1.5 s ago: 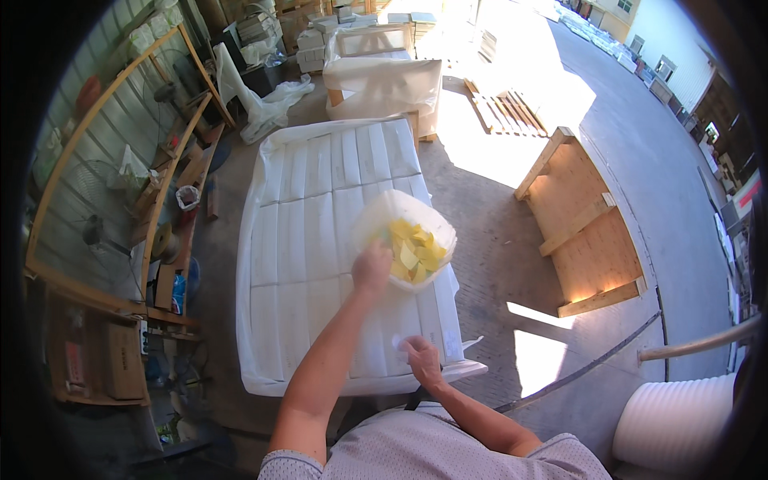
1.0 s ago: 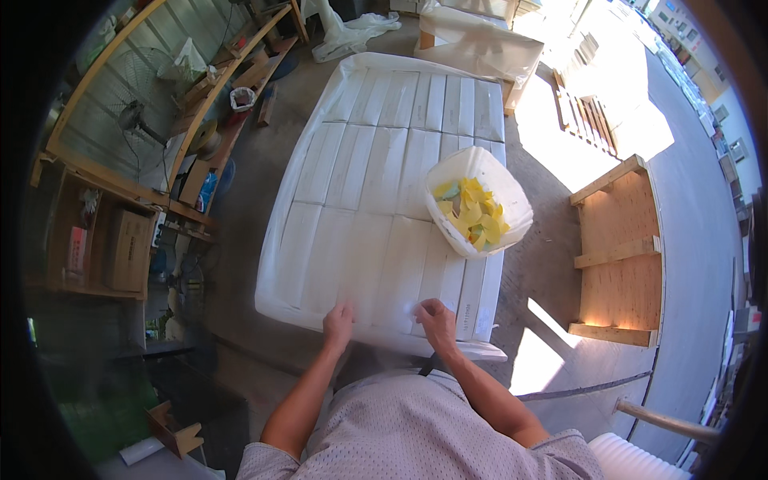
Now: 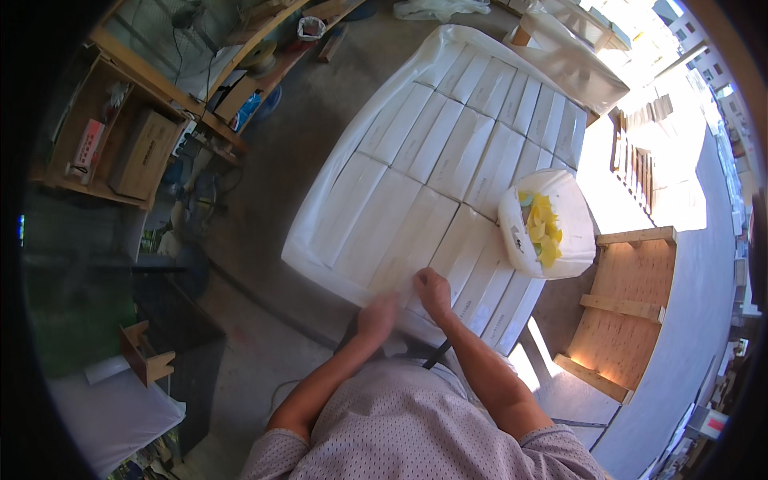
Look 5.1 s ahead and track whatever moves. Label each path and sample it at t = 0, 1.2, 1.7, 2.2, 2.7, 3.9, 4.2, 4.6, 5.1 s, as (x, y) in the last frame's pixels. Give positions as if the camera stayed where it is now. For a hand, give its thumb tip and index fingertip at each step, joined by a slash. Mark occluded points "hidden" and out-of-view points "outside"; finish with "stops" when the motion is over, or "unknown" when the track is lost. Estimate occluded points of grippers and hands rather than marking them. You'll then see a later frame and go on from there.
stack of white labels: (394, 346) (392, 341) (388, 321) (403, 320) (403, 326) (405, 324) (405, 326) (402, 329) (397, 332)
left hand: (394, 304)/(396, 294) (399, 308)/(402, 296) (385, 284)/(411, 298) (404, 286)/(427, 307) (420, 302)/(422, 305) (417, 306)/(417, 308) (419, 307)/(416, 308) (421, 309)/(416, 308) (411, 301)/(414, 302)
right hand: (416, 278)/(420, 276) (416, 257)/(411, 257) (404, 313)/(398, 303) (420, 309)/(417, 305) (434, 304)/(430, 305) (433, 308)/(427, 314) (429, 307)/(428, 309) (426, 307)/(428, 306) (428, 307)/(429, 301)

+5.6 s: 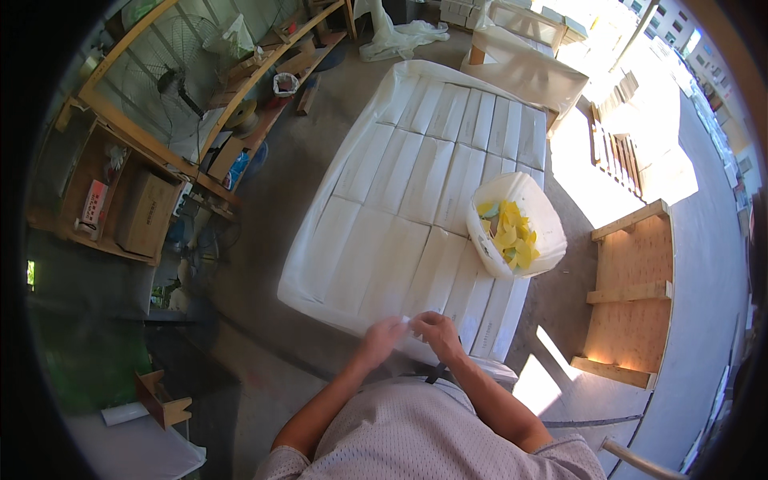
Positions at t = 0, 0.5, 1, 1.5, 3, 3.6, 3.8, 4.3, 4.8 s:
white sticker label: (406, 322) (418, 327) (433, 320) (509, 322) (389, 304) (367, 299) (366, 298) (363, 295) (355, 307)
left hand: (404, 326)/(405, 321) (412, 316)/(420, 316) (432, 313)/(432, 317) (478, 251)/(476, 252) (380, 317)/(381, 322) (357, 303)/(356, 310) (357, 303)/(357, 310) (357, 303)/(355, 310) (349, 314)/(347, 320)
right hand: (416, 322)/(415, 325) (420, 318)/(420, 320) (440, 314)/(437, 314) (512, 319)/(508, 317) (396, 295)/(401, 296) (372, 283)/(376, 282) (372, 283)/(375, 283) (371, 280)/(378, 279) (356, 292)/(352, 297)

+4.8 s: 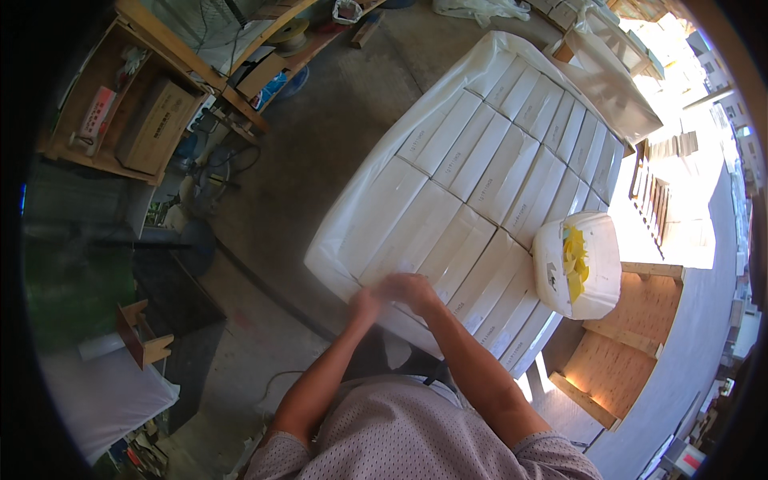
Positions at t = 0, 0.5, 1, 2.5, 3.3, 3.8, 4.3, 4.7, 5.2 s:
stack of white labels: hidden (368, 311) (382, 323) (430, 344) (423, 340) (422, 346) (419, 341) (417, 336) hidden
left hand: (379, 292)/(374, 298) (375, 280)/(390, 293) (400, 288)/(415, 316) (449, 327)/(447, 328) (440, 324)/(438, 328) (443, 333)/(437, 331) (442, 330)/(438, 330) (437, 319)/(439, 320) (441, 325)/(437, 320)
right hand: (396, 275)/(388, 277) (418, 274)/(418, 269) (401, 315)/(401, 311) (465, 335)/(455, 335) (454, 332)/(444, 332) (447, 333)/(445, 334) (447, 332)/(443, 332) (454, 329)/(450, 323) (451, 329)/(454, 325)

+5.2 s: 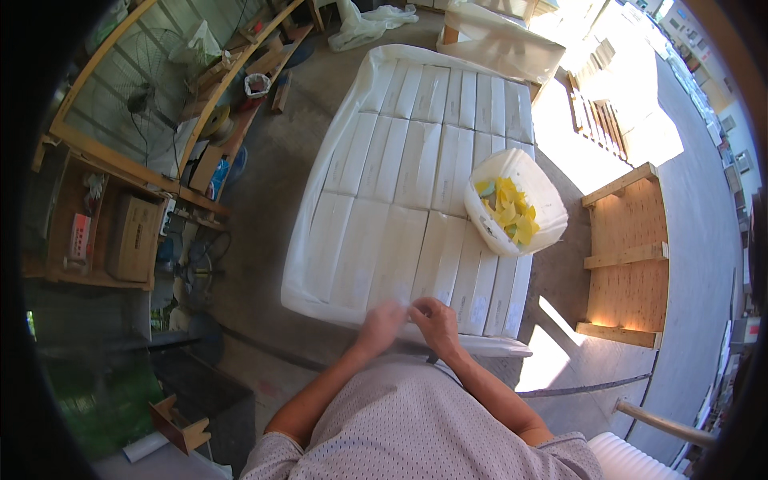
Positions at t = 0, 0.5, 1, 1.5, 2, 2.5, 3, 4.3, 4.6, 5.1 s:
white sticker label: (407, 311) (412, 313) (425, 310) (481, 296) (460, 314) (408, 292) (350, 286) (326, 292) hidden hidden
yellow backing paper: hidden hidden (421, 312) (476, 241) hidden hidden hidden hidden hidden hidden
left hand: (403, 310)/(400, 308) (409, 303)/(415, 305) (420, 302)/(416, 303) (464, 237)/(460, 238) (482, 220)/(472, 222) (398, 298)/(396, 305) (342, 296)/(344, 300) (329, 295)/(328, 304) (329, 294)/(331, 301) (367, 295)/(383, 311)
right hand: (412, 310)/(416, 306) (418, 307)/(416, 309) (428, 303)/(428, 305) (488, 300)/(485, 302) (468, 310)/(466, 311) (422, 284)/(425, 285) (356, 272)/(361, 270) (328, 260)/(327, 265) (346, 250)/(353, 246) (371, 318)/(374, 309)

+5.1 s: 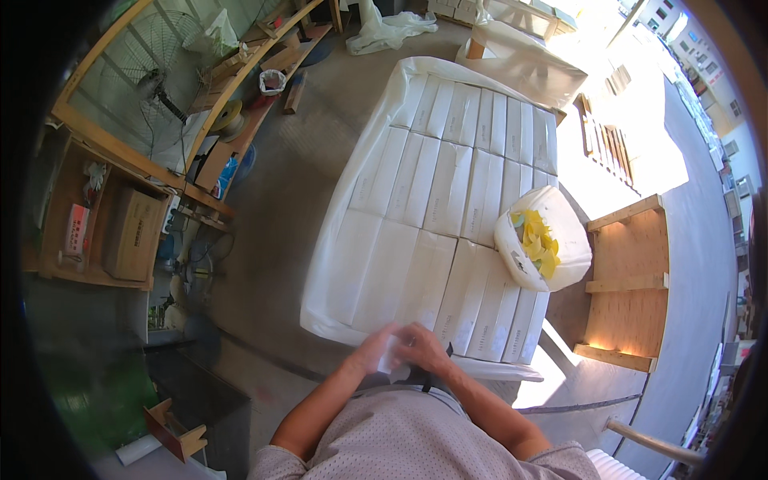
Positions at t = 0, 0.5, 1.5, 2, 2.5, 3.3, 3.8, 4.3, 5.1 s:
stack of white labels: (388, 354) (423, 360) (431, 361) (425, 361) (431, 360) (429, 361) (428, 361) hidden hidden
white sticker label: hidden hidden hidden hidden hidden (445, 347) (442, 344) (444, 339) (469, 342)
left hand: (394, 322)/(408, 338) (432, 327)/(446, 345) (443, 335)/(445, 342) (440, 339)/(443, 343) (443, 345)/(443, 347) (447, 352)/(442, 352) (439, 343)/(440, 347) (441, 343)/(441, 341) (466, 335)/(465, 335)
right hand: (398, 346)/(399, 336) (437, 348)/(437, 343) (458, 335)/(452, 338) (460, 339)/(453, 341) (455, 344)/(450, 348) (449, 351)/(449, 348) (455, 347)/(451, 344) (454, 343)/(453, 340) (473, 339)/(468, 336)

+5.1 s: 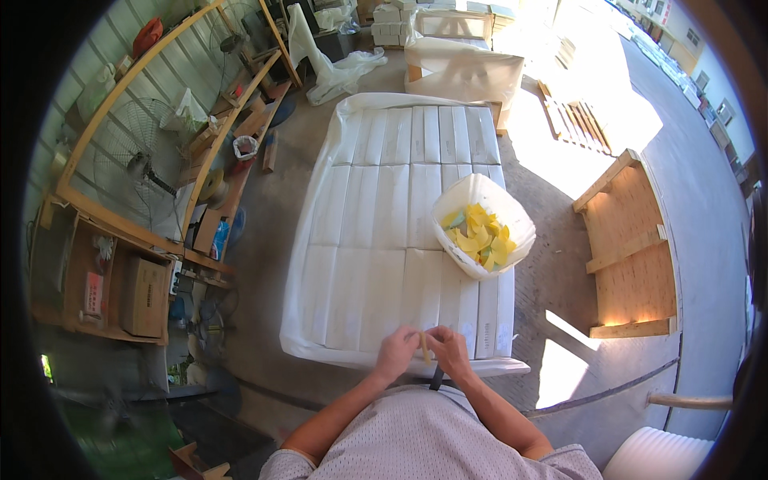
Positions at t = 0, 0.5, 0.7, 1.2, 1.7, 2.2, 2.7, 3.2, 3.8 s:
white sticker label: (424, 341) (504, 314) (515, 315) (467, 328) (388, 291) (351, 248) (343, 239) (340, 239) (336, 240)
yellow backing paper: (424, 346) (461, 295) (472, 246) (466, 245) hidden hidden hidden hidden hidden
left hand: (417, 334)/(418, 335) (445, 294)/(444, 297) (461, 245)/(456, 247) (455, 283)/(448, 292) (380, 300)/(384, 307) (347, 257)/(350, 261) (339, 247)/(342, 253) (336, 246)/(343, 254) (333, 285)/(341, 291)
right hand: (426, 337)/(426, 337) (511, 307)/(507, 308) (523, 313)/(518, 314) (476, 321)/(478, 322) (400, 283)/(403, 283) (354, 233)/(359, 234) (344, 221)/(348, 222) (338, 217)/(341, 220) (341, 197)/(345, 200)

